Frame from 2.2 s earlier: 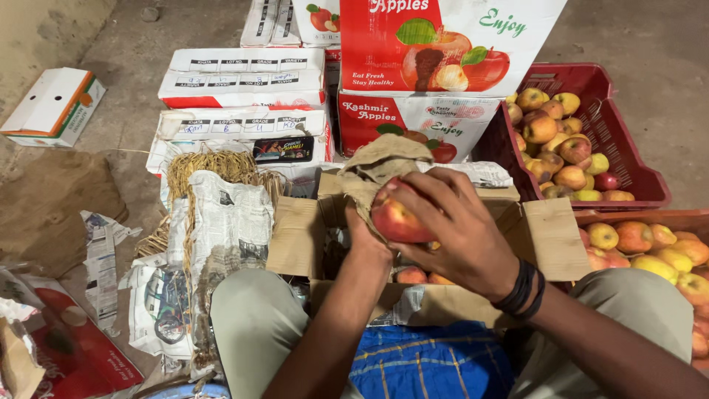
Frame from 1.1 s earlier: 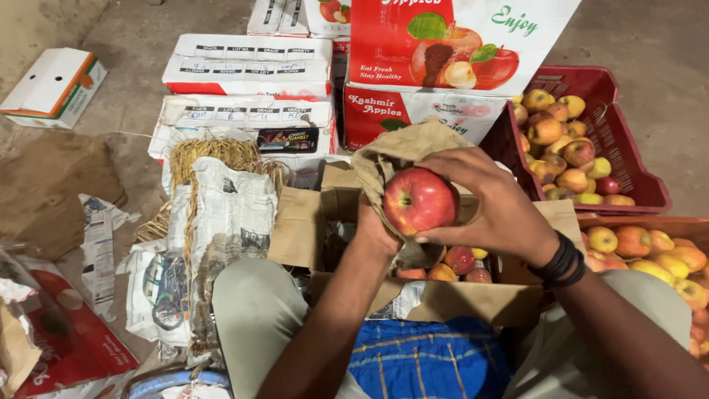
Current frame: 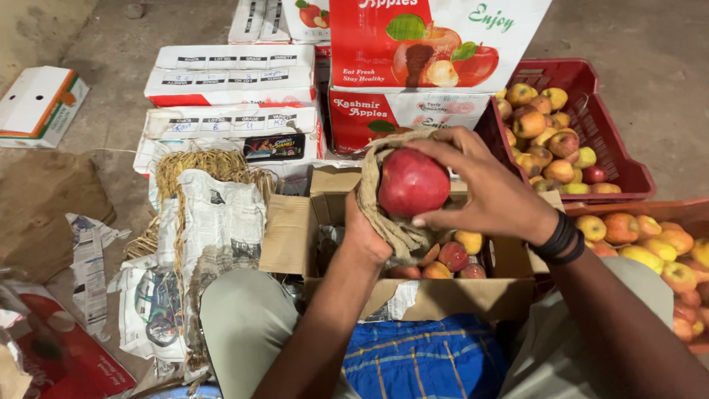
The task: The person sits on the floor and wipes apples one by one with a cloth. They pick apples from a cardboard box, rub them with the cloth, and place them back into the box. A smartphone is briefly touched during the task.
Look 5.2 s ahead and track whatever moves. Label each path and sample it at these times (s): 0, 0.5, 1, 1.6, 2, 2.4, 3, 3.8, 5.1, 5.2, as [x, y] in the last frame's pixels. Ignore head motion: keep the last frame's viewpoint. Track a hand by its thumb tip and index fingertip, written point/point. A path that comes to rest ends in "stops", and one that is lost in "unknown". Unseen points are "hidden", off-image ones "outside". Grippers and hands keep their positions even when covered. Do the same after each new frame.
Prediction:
beige wiping cloth: [388, 216] [393, 218] [417, 224] [400, 217] [391, 205] [399, 222] [375, 172] [397, 208] [388, 179] [386, 176]
large red apple: [413, 183] [418, 182] [424, 165] [412, 170] [420, 188] [421, 185] [411, 187] [425, 160] [689, 255] [676, 285]
left hand: [379, 168]/[406, 164] [382, 158]/[417, 155] [389, 165]/[421, 157] [380, 171]/[409, 165] [380, 170]/[403, 163] [388, 173]/[417, 166] [365, 169]/[389, 159] [381, 172]/[408, 161] [349, 166]/[371, 151] [350, 164]/[373, 150]
right hand: [421, 224]/[410, 142] [423, 217]/[421, 135] [426, 205]/[425, 136] [410, 214]/[417, 142] [411, 224]/[422, 151] [411, 220]/[428, 145] [404, 220]/[418, 152] [408, 202]/[410, 137] [637, 196]/[656, 184] [568, 200]/[576, 177]

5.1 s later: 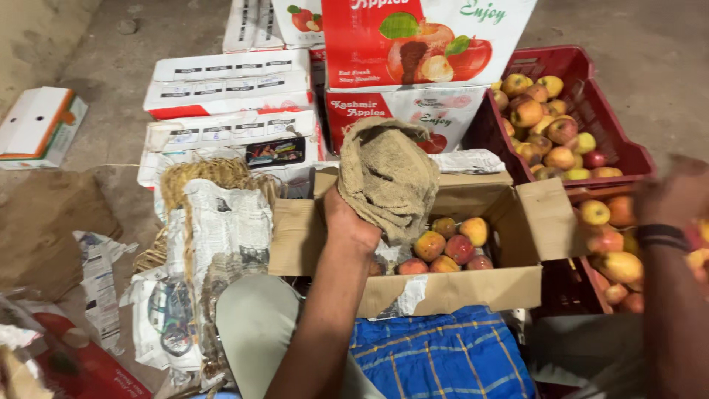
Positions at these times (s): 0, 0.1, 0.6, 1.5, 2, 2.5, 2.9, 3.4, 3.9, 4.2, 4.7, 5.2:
beige wiping cloth: [387, 177] [385, 175] [382, 175] [352, 157] [365, 161] [383, 169] [391, 197] [401, 205] [404, 206] [418, 215] [402, 207] [404, 214]
large red apple: [693, 236] [698, 273] stops
large yellow-orange apple: [429, 245] [429, 245] [425, 246] [445, 150] [398, 197] [414, 190] [404, 175] [415, 185] [405, 168] [416, 178] [414, 170] [421, 182]
left hand: [347, 167]/[368, 151] [349, 166]/[370, 150] [345, 167]/[365, 151] [314, 159]/[335, 130] [338, 168]/[358, 145] [369, 176]/[391, 155] [366, 173]/[390, 150] [375, 167]/[402, 152] [374, 174]/[399, 160] [383, 176]/[410, 166] [375, 174]/[401, 158] [376, 168]/[402, 157]
right hand: [636, 178]/[655, 165] [567, 187]/[574, 163] [434, 260]/[423, 253] [474, 164]/[449, 131] [433, 205]/[430, 126] [422, 218]/[415, 149] [414, 199]/[423, 135] [428, 197]/[416, 146] [414, 197]/[418, 129] [432, 179]/[421, 142] [416, 198]/[423, 132] [429, 178]/[431, 148]

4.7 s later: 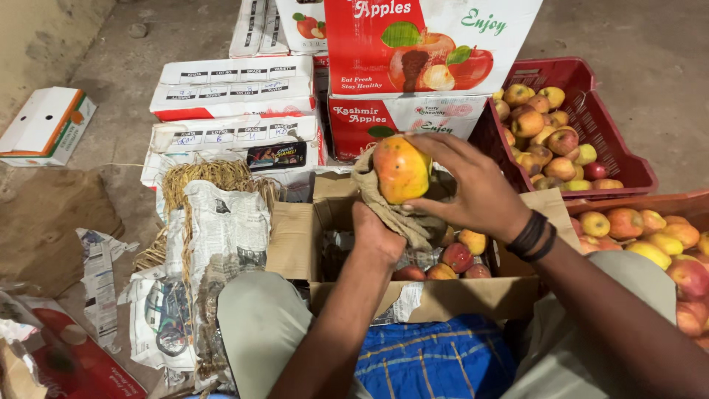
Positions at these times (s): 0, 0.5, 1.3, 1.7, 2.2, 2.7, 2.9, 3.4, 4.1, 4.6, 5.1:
beige wiping cloth: [399, 211] [401, 217] [389, 177] [416, 226] [414, 222] [412, 211] [408, 208] [385, 162] [400, 209] [400, 214] [383, 154]
large yellow-orange apple: [401, 170] [411, 179] [424, 201] [412, 183] [411, 176] [429, 155] [429, 165] [418, 196] [415, 156] [412, 165] [416, 176]
left hand: [373, 177]/[400, 162] [374, 171]/[400, 161] [380, 173]/[408, 162] [383, 171]/[414, 159] [378, 189]/[408, 173] [390, 176]/[412, 171] [375, 171]/[407, 166] [374, 168]/[402, 160] [373, 159]/[402, 148] [377, 163]/[405, 152] [369, 162]/[394, 151]
right hand: [411, 200]/[418, 137] [424, 182]/[427, 153] [426, 213]/[413, 161] [412, 214]/[416, 138] [416, 219]/[404, 150] [423, 196]/[430, 121] [419, 195]/[428, 127] [422, 233]/[413, 170] [412, 201]/[416, 126] [416, 206]/[416, 130] [419, 214]/[425, 136]

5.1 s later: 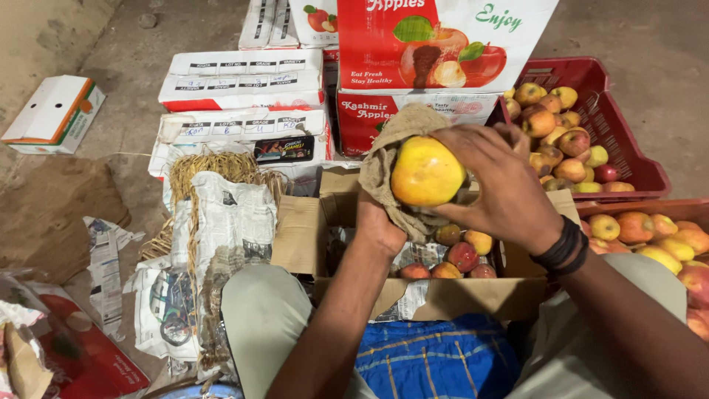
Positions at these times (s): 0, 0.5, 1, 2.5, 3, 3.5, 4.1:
beige wiping cloth: [393, 150] [391, 159] [396, 146] [375, 152] [383, 194] [388, 152] [394, 158]
large yellow-orange apple: [427, 172] [430, 179] [423, 181] [408, 193] [411, 175] [422, 183] [424, 181]
left hand: [379, 157]/[405, 146] [381, 160]/[406, 148] [376, 158]/[401, 148] [355, 165]/[383, 148] [372, 164]/[405, 151] [373, 166]/[399, 151] [381, 170]/[408, 159]
right hand: [428, 210]/[437, 131] [426, 216]/[426, 137] [425, 220]/[425, 136] [410, 231]/[420, 159] [415, 215]/[424, 138] [424, 220]/[420, 146] [426, 217]/[421, 153]

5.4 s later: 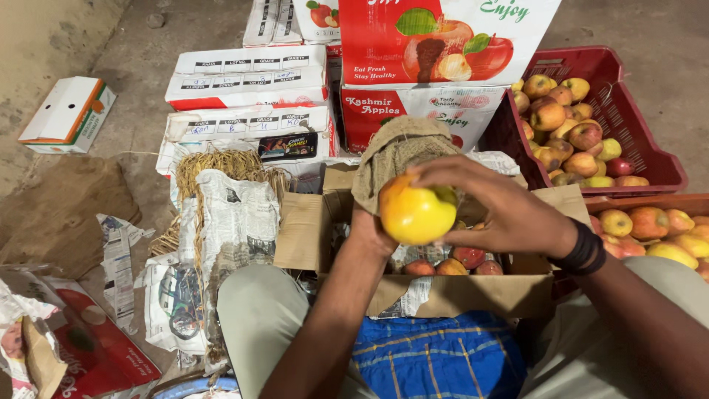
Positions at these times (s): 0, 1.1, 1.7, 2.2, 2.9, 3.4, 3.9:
beige wiping cloth: [401, 153] [416, 211] [399, 189] [397, 161] [399, 153] [404, 152] [421, 218]
large yellow-orange apple: [418, 208] [427, 164] [431, 180] [426, 189] [419, 200] [426, 185] [428, 181]
left hand: [378, 160]/[412, 154] [393, 162]/[425, 160] [388, 166]/[411, 160] [389, 166]/[412, 158] [383, 175]/[403, 166] [387, 161]/[414, 151] [392, 166]/[419, 158]
right hand: [439, 244]/[417, 176] [427, 203]/[432, 133] [425, 207]/[425, 141] [427, 229]/[418, 154] [418, 237]/[415, 168] [432, 224]/[424, 149] [431, 210]/[426, 147]

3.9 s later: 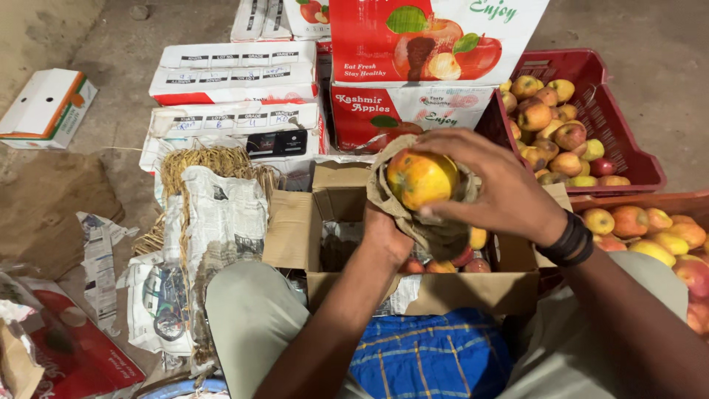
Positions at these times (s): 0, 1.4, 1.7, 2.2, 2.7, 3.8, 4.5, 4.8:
beige wiping cloth: [415, 216] [405, 151] [386, 148] [336, 143] [312, 158] [224, 139] [236, 142] [243, 146]
large yellow-orange apple: [422, 180] [425, 180] [418, 181] [466, 187] hidden hidden hidden hidden
brownish yellow apple: hidden hidden hidden [448, 225] [448, 225] [441, 226] [426, 231] [403, 215]
left hand: [386, 164]/[413, 156] [385, 158]/[416, 150] [364, 155]/[394, 140] [296, 144]/[327, 120] [266, 150]/[293, 122] [148, 162]/[183, 113] [167, 159]/[197, 119] [178, 159]/[203, 121]
right hand: [425, 209]/[420, 145] [418, 216]/[444, 137] [420, 224]/[425, 140] [476, 217]/[469, 157] [621, 214]/[655, 198] [434, 238]/[456, 215] [426, 235]/[432, 224] [413, 214]/[414, 214]

